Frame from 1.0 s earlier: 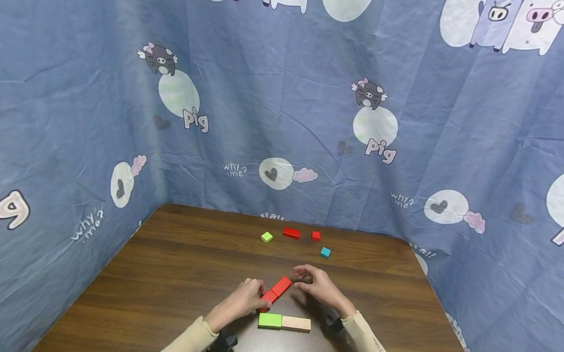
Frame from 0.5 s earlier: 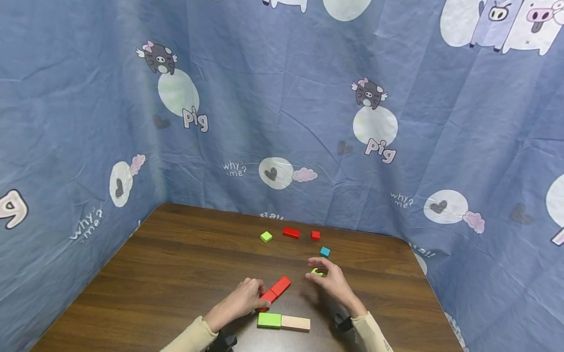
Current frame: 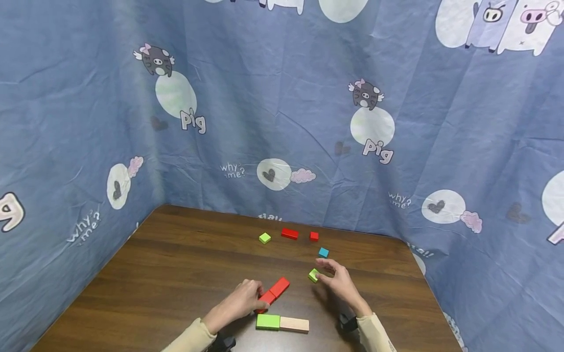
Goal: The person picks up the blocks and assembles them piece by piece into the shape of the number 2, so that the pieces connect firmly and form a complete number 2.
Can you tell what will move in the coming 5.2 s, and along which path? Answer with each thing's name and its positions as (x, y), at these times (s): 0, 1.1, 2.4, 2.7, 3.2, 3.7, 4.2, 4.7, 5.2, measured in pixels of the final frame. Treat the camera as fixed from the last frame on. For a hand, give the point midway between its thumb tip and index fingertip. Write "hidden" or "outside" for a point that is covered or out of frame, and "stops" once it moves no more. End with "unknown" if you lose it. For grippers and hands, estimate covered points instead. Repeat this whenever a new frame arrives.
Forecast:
small lime green square block: (314, 275) (313, 276) (309, 273) (310, 273) (303, 272) (298, 273) (297, 274) (293, 275) (291, 276)
right hand: (308, 267) (305, 273) (303, 272) (304, 272) (298, 272) (292, 274) (292, 274) (289, 275) (286, 276)

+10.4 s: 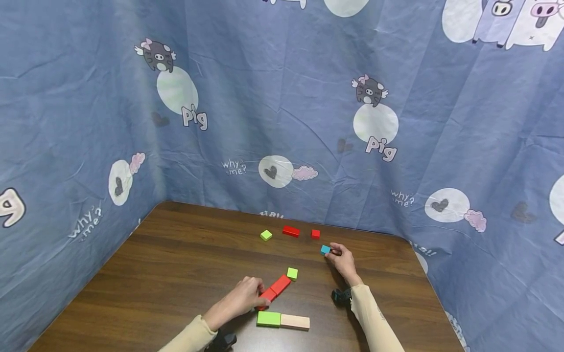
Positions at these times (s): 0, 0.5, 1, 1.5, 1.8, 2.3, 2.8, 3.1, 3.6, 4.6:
small blue square block: (325, 250) (325, 250) (325, 251) (323, 253) (321, 253) (316, 255) (313, 256) (311, 257) (306, 259) (302, 260)
right hand: (319, 249) (318, 249) (318, 251) (316, 253) (314, 254) (309, 255) (306, 257) (305, 258) (300, 260) (296, 259)

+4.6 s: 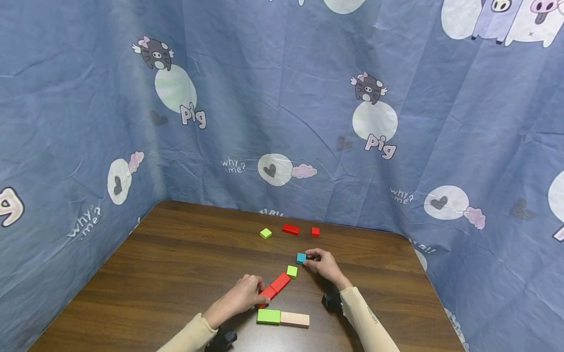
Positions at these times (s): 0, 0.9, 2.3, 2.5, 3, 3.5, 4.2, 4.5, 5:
right hand: (296, 257) (292, 258) (288, 259) (287, 259) (287, 259) (292, 255) (310, 244) (311, 240) (311, 233)

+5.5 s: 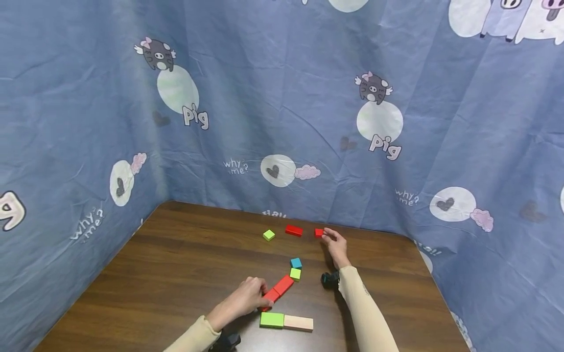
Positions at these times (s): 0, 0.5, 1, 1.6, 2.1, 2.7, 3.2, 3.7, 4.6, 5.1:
small red square block: (319, 233) (318, 233) (318, 233) (316, 237) (314, 240) (312, 242) (310, 243) (306, 246) (300, 249) (298, 249)
right hand: (315, 232) (316, 230) (313, 231) (310, 236) (308, 239) (307, 239) (304, 241) (301, 243) (294, 246) (292, 247)

